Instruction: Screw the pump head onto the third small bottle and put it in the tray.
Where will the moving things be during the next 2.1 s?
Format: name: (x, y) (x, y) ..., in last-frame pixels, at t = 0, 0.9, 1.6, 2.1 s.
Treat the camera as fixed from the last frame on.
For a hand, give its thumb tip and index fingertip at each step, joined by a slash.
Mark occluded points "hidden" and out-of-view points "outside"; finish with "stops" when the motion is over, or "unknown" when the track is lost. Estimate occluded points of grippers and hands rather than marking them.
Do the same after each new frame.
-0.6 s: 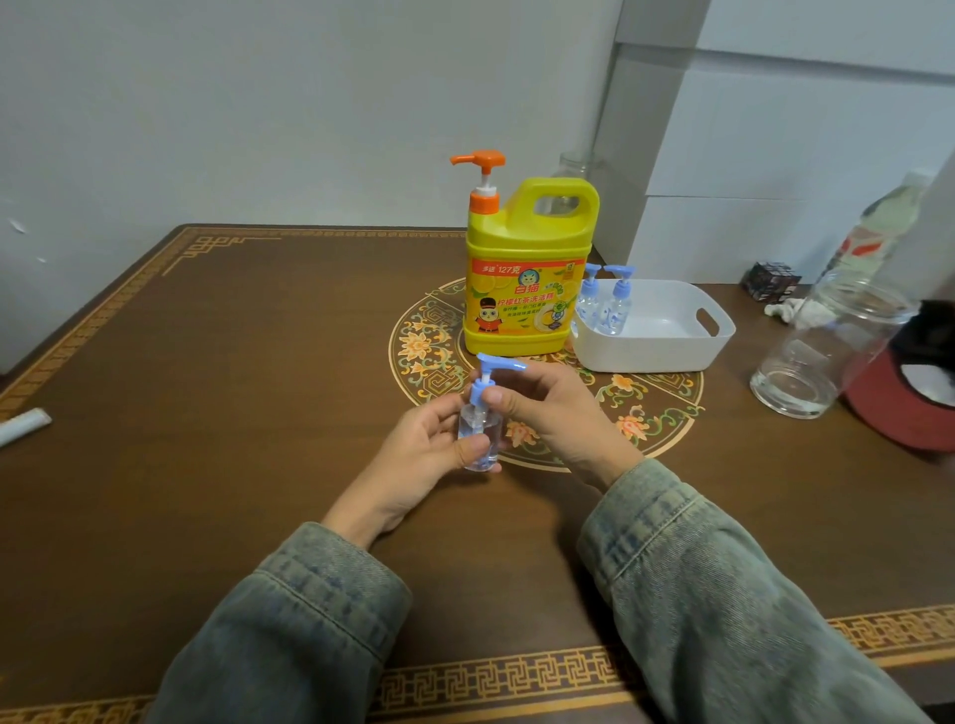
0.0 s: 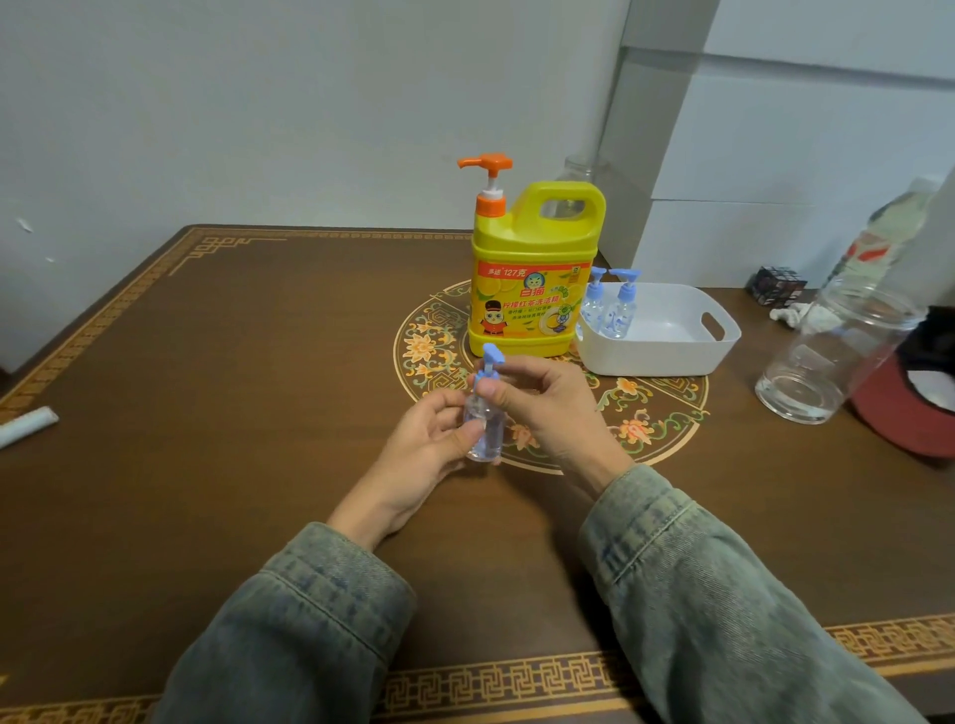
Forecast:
small clear bottle with blue pump head: (485, 415) (479, 422) (579, 357) (670, 294)
left hand: (482, 427)/(482, 402) (489, 442)/(496, 409) (496, 360)/(498, 339) (492, 349)/(495, 328)
right hand: (481, 381)/(478, 363) (476, 398)/(483, 379) (581, 326)/(591, 313) (674, 274)/(682, 265)

